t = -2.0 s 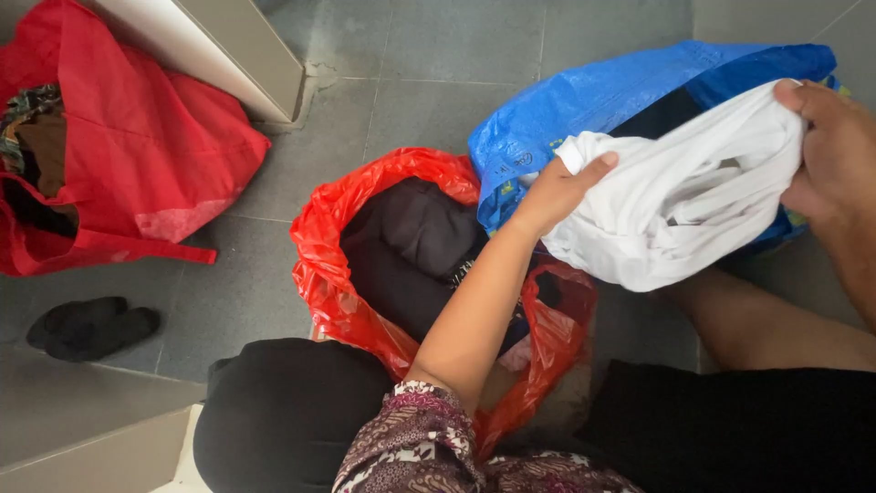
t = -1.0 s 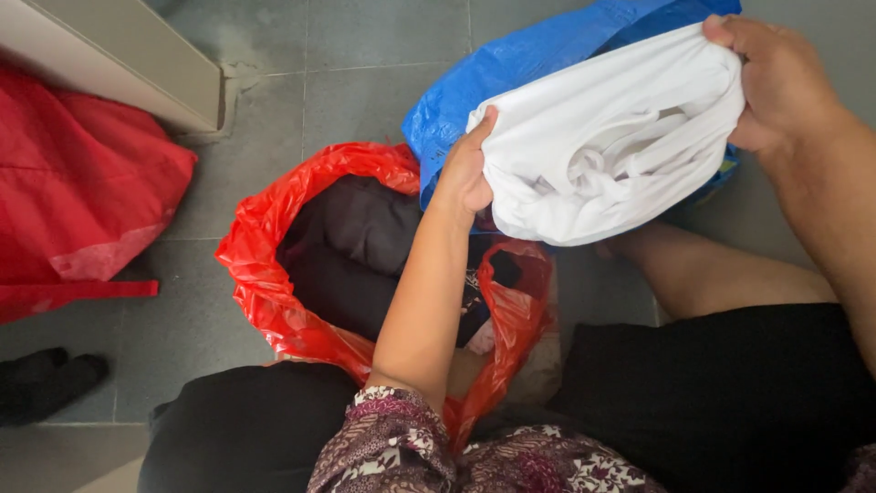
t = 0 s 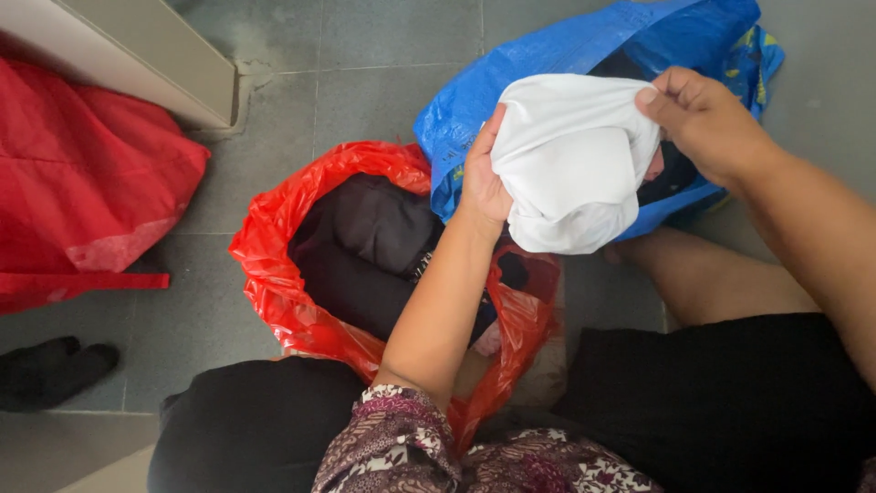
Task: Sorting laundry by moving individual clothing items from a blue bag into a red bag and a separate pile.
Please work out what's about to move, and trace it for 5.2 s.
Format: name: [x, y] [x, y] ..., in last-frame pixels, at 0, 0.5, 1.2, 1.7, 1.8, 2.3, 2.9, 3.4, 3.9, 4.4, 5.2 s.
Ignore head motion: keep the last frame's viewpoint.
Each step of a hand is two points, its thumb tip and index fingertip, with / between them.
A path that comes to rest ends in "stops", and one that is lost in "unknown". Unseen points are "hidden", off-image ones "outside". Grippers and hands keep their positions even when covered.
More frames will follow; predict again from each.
white padded camisole: [572, 160] [573, 161] [654, 120] [621, 113] [589, 153] [570, 143] [578, 153] [599, 163] [597, 154] [563, 156] [602, 134]
left hand: [498, 115]/[533, 108] [510, 115]/[552, 112] [539, 131]/[535, 134] [606, 154]/[612, 128] [589, 141]/[611, 146] [550, 122]/[572, 109] [578, 134]/[592, 109] [633, 168]/[667, 122] [547, 121]/[553, 88] [543, 111]/[569, 114] [567, 151]/[564, 155]
right hand: [644, 100]/[642, 109] [605, 153]/[608, 167] [721, 51]/[707, 59] [655, 105]/[637, 101] [612, 148]/[603, 151] [587, 196]/[586, 206] [621, 157]/[613, 134] [621, 142]/[614, 143] [646, 121]/[645, 98] [599, 144]/[591, 132] [721, 69]/[726, 54]

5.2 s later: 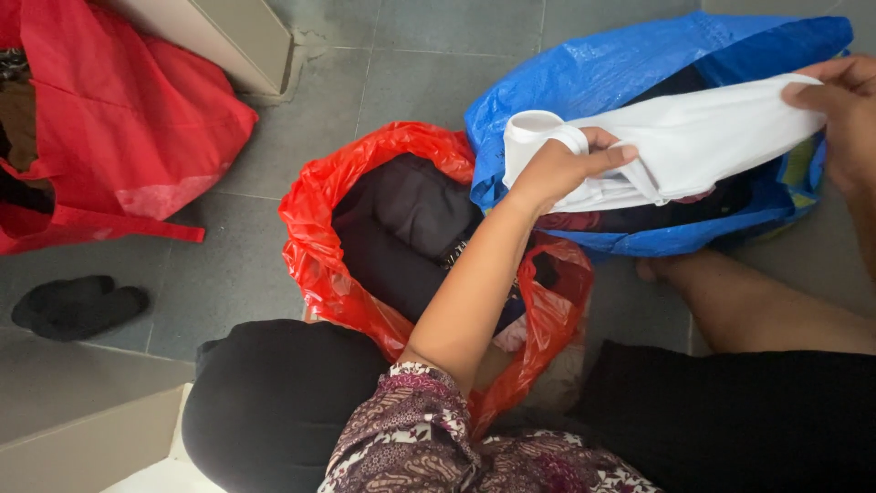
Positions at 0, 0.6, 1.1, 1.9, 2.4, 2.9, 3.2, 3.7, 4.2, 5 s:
white padded camisole: [664, 141] [651, 132] [604, 157] [676, 148] [616, 155] [622, 152] [602, 150] [603, 154] [607, 155] [626, 147]
left hand: [629, 154]/[622, 158] [600, 109]/[612, 108] [660, 153]/[669, 143] [674, 179]/[694, 160] [644, 143]/[663, 112] [643, 178]/[669, 164] [645, 164]/[656, 152] [631, 143]/[648, 149] [648, 175]/[665, 148] [616, 157]/[652, 147]
right hand: [802, 87]/[809, 72] [816, 89]/[835, 69] [663, 185]/[656, 112] [770, 109]/[749, 79] [665, 151]/[671, 136] [713, 117]/[697, 125] [681, 168]/[650, 150] [671, 178]/[657, 70] [678, 173]/[672, 78] [699, 133]/[684, 109]

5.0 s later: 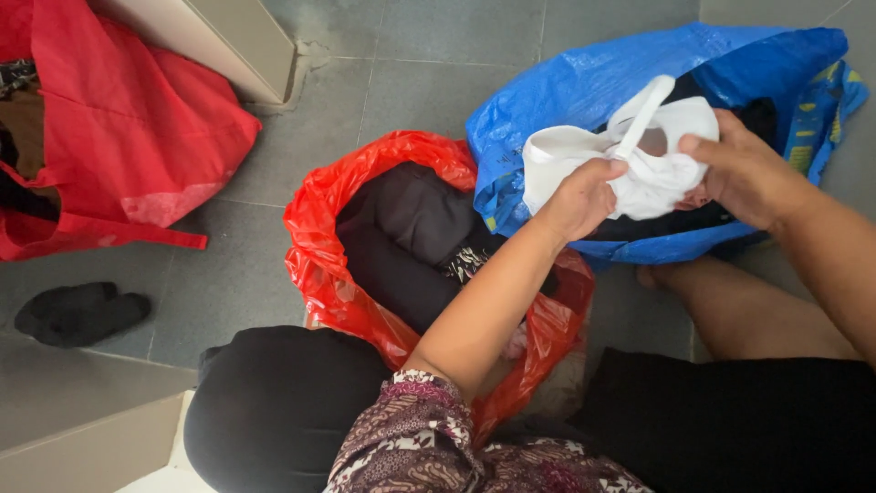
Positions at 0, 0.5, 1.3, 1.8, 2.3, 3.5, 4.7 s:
white padded camisole: [623, 157] [641, 144] [672, 146] [619, 141] [651, 139] [618, 187] [626, 186]
left hand: [613, 167]/[649, 158] [626, 150]/[649, 138] [638, 159]/[664, 137] [549, 99]/[570, 98] [514, 98]/[546, 96] [629, 142]/[632, 131] [597, 121]/[619, 102]
right hand: [694, 144]/[680, 121] [753, 93]/[736, 85] [742, 146]/[724, 142] [750, 121]/[727, 118] [835, 83]/[824, 82] [672, 204]/[669, 177] [705, 151]/[704, 145]

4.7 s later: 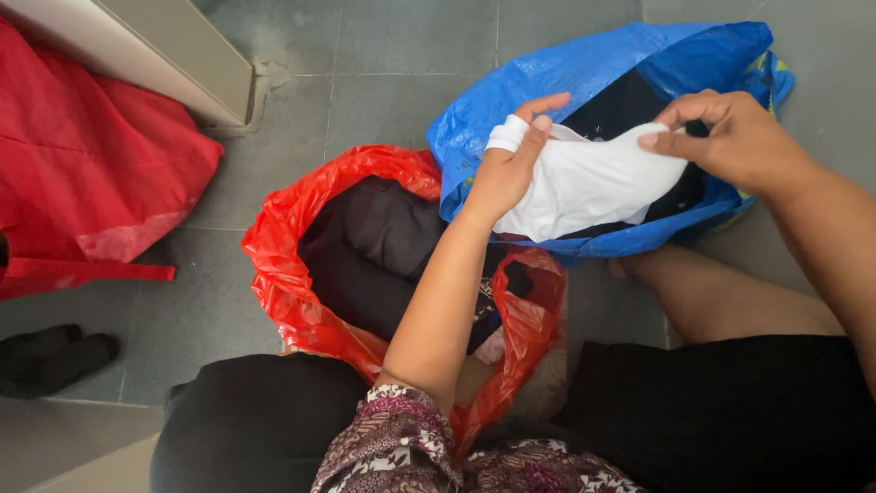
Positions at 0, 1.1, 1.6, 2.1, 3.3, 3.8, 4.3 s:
left hand: [546, 121]/[565, 102] [595, 159]/[600, 131] [597, 165]/[595, 150] [582, 178]/[589, 172] [503, 212]/[503, 188] [498, 219]/[499, 187] [491, 206]/[488, 175]
right hand: [653, 144]/[652, 138] [622, 160]/[610, 142] [629, 139]/[619, 136] [619, 149]/[624, 146] [659, 183]/[664, 169] [717, 124]/[726, 95] [681, 149]/[688, 159]

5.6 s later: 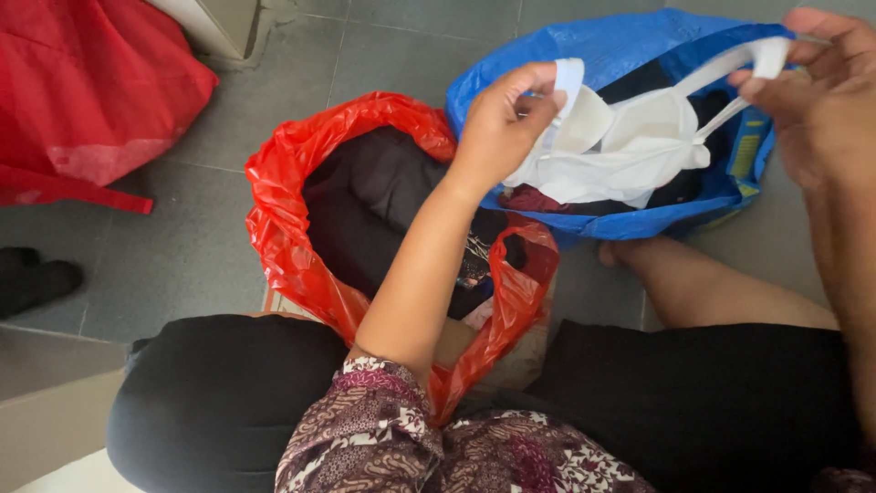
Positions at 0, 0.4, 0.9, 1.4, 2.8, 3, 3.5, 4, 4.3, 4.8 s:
white padded camisole: [623, 144] [637, 169] [641, 142] [648, 136] [645, 145] [650, 149] [630, 155] [599, 151] [602, 149] [611, 152]
left hand: [563, 103]/[565, 74] [630, 131]/[643, 115] [590, 173]/[564, 144] [567, 121]/[550, 118] [546, 163]/[547, 151] [589, 167]/[574, 106] [549, 149]/[565, 114] [537, 139]/[565, 103] [545, 135]/[594, 107] [559, 127]/[620, 106]
right hand: [760, 77]/[798, 19] [635, 139]/[647, 108] [709, 85]/[744, 71] [733, 74]/[769, 63] [740, 72]/[770, 67] [704, 94]/[731, 83] [710, 99]/[740, 61] [644, 186]/[646, 143] [635, 175]/[641, 161] [627, 176]/[637, 122]

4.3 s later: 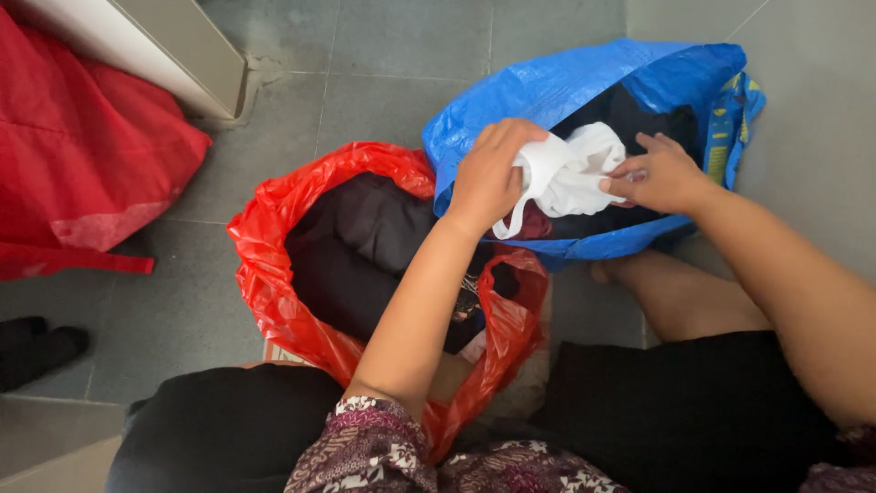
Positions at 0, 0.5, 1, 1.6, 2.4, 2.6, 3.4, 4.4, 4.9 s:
white padded camisole: [568, 171] [573, 175] [584, 175] [656, 85] [621, 165] [615, 165] [613, 144] [541, 107] [559, 102]
left hand: [507, 165]/[547, 137] [517, 158]/[568, 136] [496, 161]/[510, 118] [565, 111]/[576, 54] [546, 178]/[574, 133] [534, 166]/[544, 112] [610, 206]/[588, 112] [498, 97]/[450, 52] [480, 94]/[433, 54]
right hand: [607, 191]/[611, 177] [596, 194]/[599, 143] [633, 174]/[622, 150] [749, 44]/[758, 18] [674, 126]/[662, 103] [666, 133]/[670, 112] [638, 120]/[643, 101] [664, 140]/[660, 125] [750, 84]/[746, 64]

